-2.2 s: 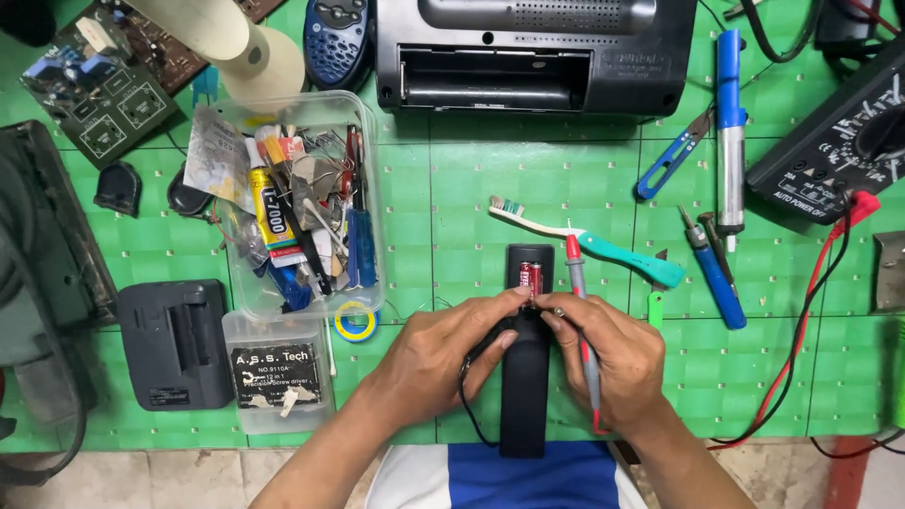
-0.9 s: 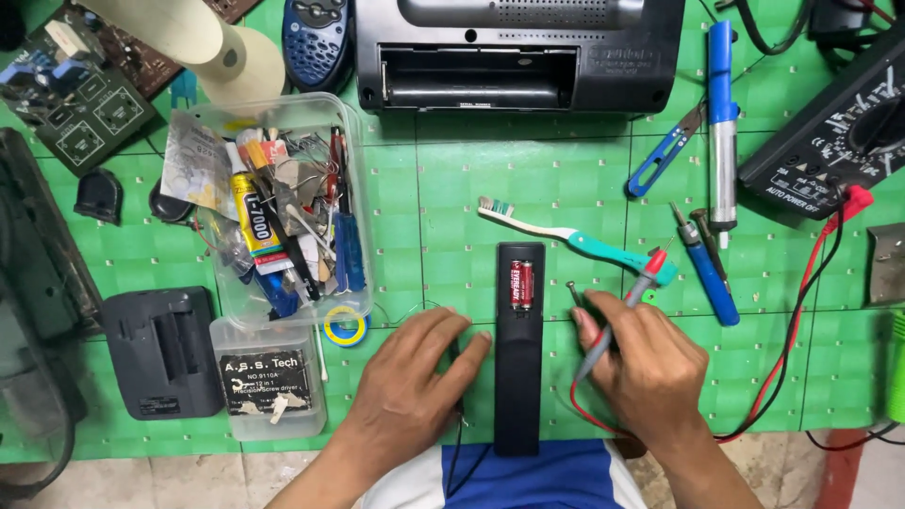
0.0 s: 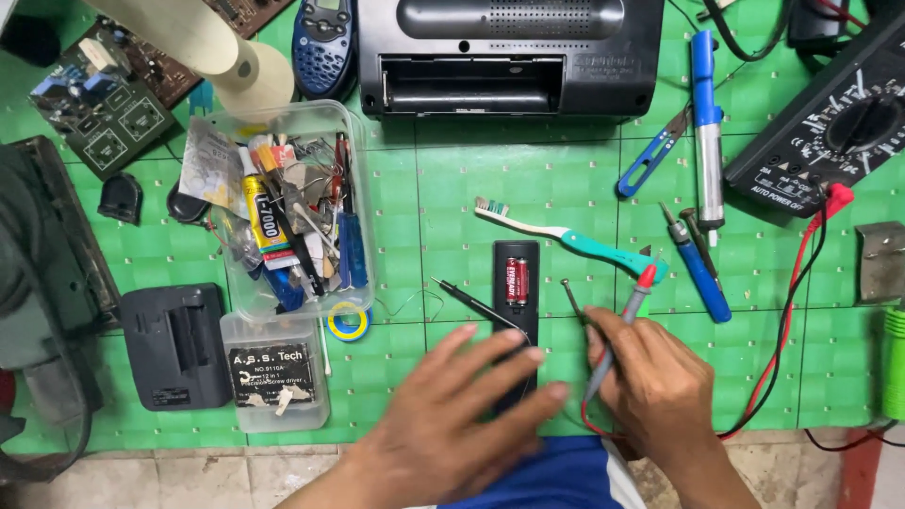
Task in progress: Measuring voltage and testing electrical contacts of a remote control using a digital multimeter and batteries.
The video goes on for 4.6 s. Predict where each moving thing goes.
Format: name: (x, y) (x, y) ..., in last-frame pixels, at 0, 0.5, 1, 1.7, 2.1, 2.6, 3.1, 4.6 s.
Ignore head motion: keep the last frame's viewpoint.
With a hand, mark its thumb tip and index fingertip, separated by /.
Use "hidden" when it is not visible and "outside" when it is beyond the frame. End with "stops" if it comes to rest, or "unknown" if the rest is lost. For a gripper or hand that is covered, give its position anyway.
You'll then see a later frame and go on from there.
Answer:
red and grey multimeter probe: (621, 328) (620, 330) (624, 310) stops
black multimeter probe: (478, 307) (397, 317) (422, 313) stops
small metal precision screwdriver: (574, 303) (576, 312) (576, 312) (589, 296) (601, 314) (579, 316) (570, 316) (574, 338)
left hand: (544, 443)/(559, 394) (477, 370)/(456, 372) (559, 349)/(488, 347) (525, 326)/(496, 288) (533, 322)/(524, 288) (529, 329)/(530, 296) (530, 329)/(534, 302) (533, 331)/(531, 309)
right hand: (594, 326)/(588, 311) (629, 360)/(597, 310) (588, 328)/(603, 314) (593, 304)/(597, 297) (585, 320)/(595, 310) (571, 320)/(578, 311) (561, 320)/(567, 310) (565, 337)/(569, 330)

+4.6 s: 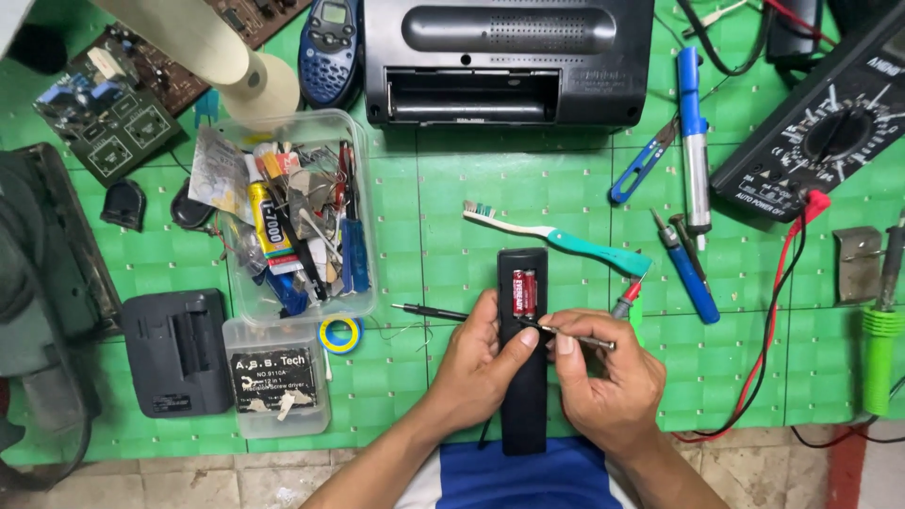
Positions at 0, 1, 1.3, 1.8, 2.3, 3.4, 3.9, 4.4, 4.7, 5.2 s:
black remote control: (523, 351) (514, 354) (512, 355) (510, 359) (517, 357) (524, 379) (520, 366) (522, 359) stops
small metal precision screwdriver: (574, 336) (584, 348) (583, 350) (580, 351) (583, 347) (606, 394) (591, 364) (580, 342) (578, 341) (601, 301)
left hand: (533, 331)/(531, 309) (518, 317)/(528, 297) (515, 314)/(527, 292) (515, 313)/(526, 292) (513, 313)/(524, 304) (493, 347)/(540, 331) (512, 328)/(515, 341) (525, 315)/(500, 272) (519, 315)/(494, 283) (484, 324)/(484, 314)
right hand: (565, 335)/(569, 328) (567, 349)/(574, 337) (565, 350)/(572, 340) (563, 352)/(571, 341) (570, 349)/(577, 338) (594, 389)/(601, 386) (578, 360)/(586, 352) (574, 342)/(570, 330) (569, 343)/(565, 330) (590, 320)/(604, 284)

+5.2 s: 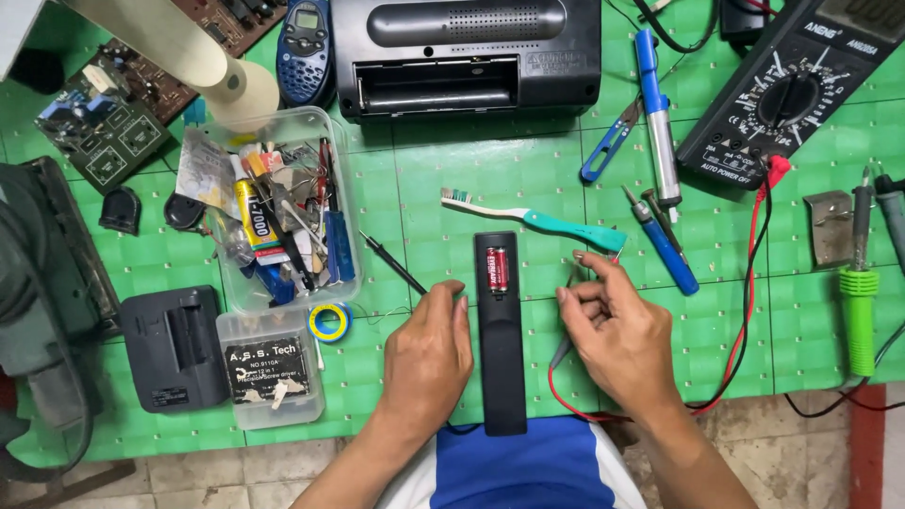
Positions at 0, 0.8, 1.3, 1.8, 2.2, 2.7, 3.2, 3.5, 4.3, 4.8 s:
black multimeter probe: (394, 264) (404, 261) (407, 262) (425, 274) (421, 264) (417, 255) stops
red Eveready AAA battery: (502, 270) (502, 270) (502, 270) (502, 270) (485, 245) (482, 242) (482, 246) (477, 241) (536, 256) hidden
left hand: (461, 303)/(461, 294) (399, 293)/(418, 250) (400, 295)/(423, 283) (475, 301)/(443, 316) (515, 316)/(458, 291) (511, 312)/(466, 255) (508, 314)/(468, 256) (507, 314)/(467, 257) (507, 310)/(464, 256) (510, 315)/(457, 296)
right hand: (565, 295)/(577, 259) (597, 291)/(598, 273) (622, 312)/(582, 289) (554, 300)/(557, 272) (505, 282)/(507, 247) (507, 284)/(506, 243) (502, 281)/(513, 268) (507, 282)/(497, 270) (574, 247)/(568, 257) (542, 235)/(526, 232)

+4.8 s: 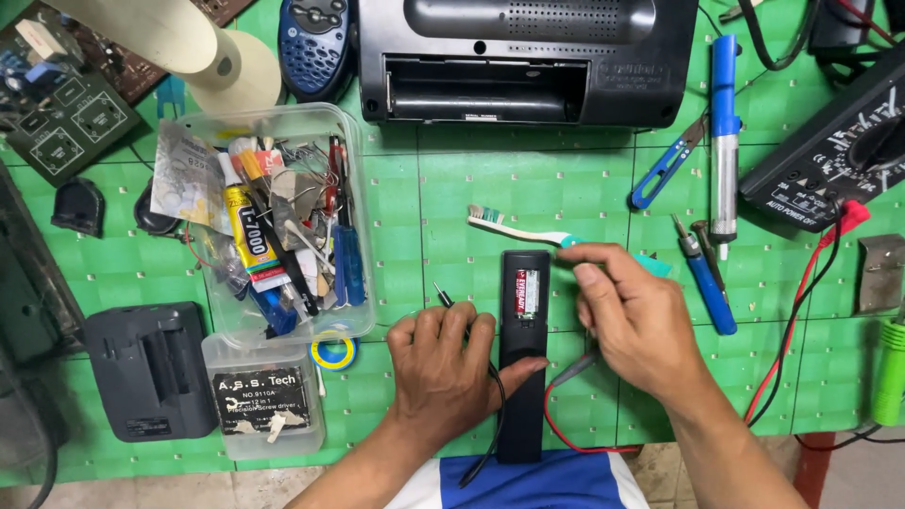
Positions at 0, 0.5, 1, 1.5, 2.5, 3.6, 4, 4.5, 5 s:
black remote control: (523, 356) (532, 363) (550, 415) (546, 431) (526, 365) (526, 370) (522, 370) (505, 350) (505, 347)
black multimeter probe: (447, 301) (450, 307) (482, 351) (490, 355) (447, 326) hidden hidden hidden hidden
left hand: (546, 362)/(483, 330) (553, 385)/(481, 350) (560, 461)/(524, 377) (555, 465)/(512, 393) (551, 365)/(489, 361) (561, 404)/(501, 382) (553, 403)/(496, 382) (530, 386)/(481, 374) (532, 383)/(482, 373)
right hand: (583, 268)/(561, 258) (574, 274)/(557, 265) (633, 390)/(594, 358) (622, 410)/(584, 374) (571, 273)/(545, 252) (552, 260)/(532, 238) (552, 262)/(532, 240) (528, 300)/(523, 256) (519, 312)/(517, 276)

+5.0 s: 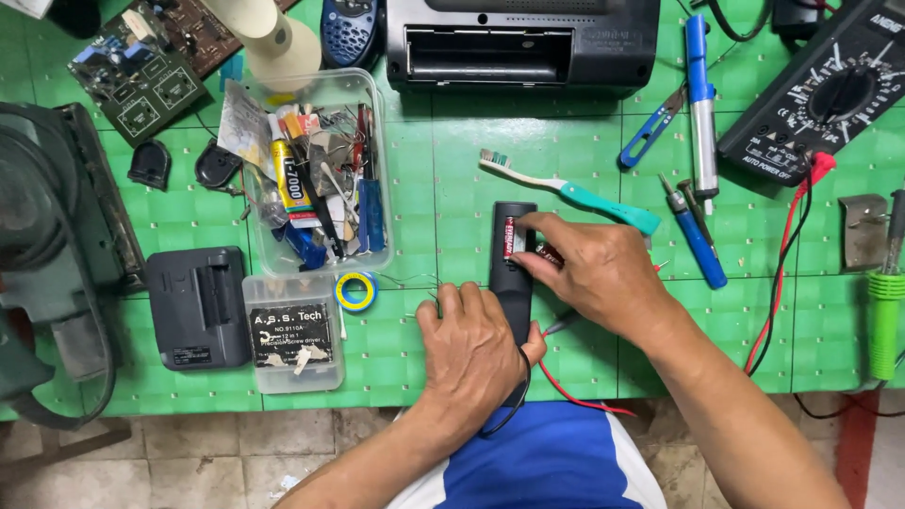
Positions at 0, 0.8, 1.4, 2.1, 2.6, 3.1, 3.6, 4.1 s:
red Eveready AAA battery: hidden (547, 224) (595, 235) (553, 234) (550, 241) stops
red Eveready AAA battery: (509, 239) (509, 244) (558, 256) (536, 259) stops
left hand: (535, 328)/(488, 318) (535, 319)/(483, 317) (532, 329)/(489, 315) (532, 325)/(486, 313) (556, 342)/(473, 329) (472, 318)/(482, 310) stops
right hand: (521, 256)/(518, 222) (512, 225)/(522, 220) (554, 236)/(570, 226) (554, 234)/(556, 209) (701, 266)/(690, 249) (824, 144)/(866, 130) (835, 111)/(865, 94) (872, 102)/(847, 108)

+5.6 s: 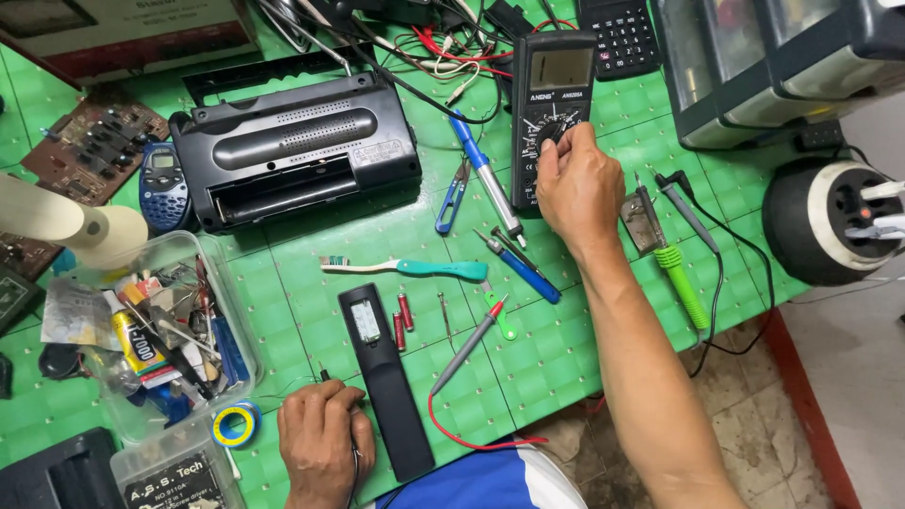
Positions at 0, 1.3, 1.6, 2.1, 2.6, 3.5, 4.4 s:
red and grey multimeter probe: (468, 346) (468, 346) (462, 348) (478, 397) (429, 390) (429, 369) (413, 356)
black multimeter probe: (325, 378) (315, 410) (307, 392) (340, 385) (332, 389) (342, 371) (344, 370)
black multimeter rotary dial: (553, 139) (525, 150) stops
left hand: (349, 399)/(359, 394) (327, 412)/(327, 402) (320, 393)/(318, 371) (349, 388)/(352, 368) (345, 384)/(348, 371) (351, 353)/(355, 339) (351, 354)/(357, 339)
right hand: (549, 145)/(563, 154) (499, 295)/(489, 267) (495, 343)/(455, 333) (446, 394)/(451, 377) (391, 385)/(390, 370) (395, 354)/(396, 340) (377, 344)/(370, 329)

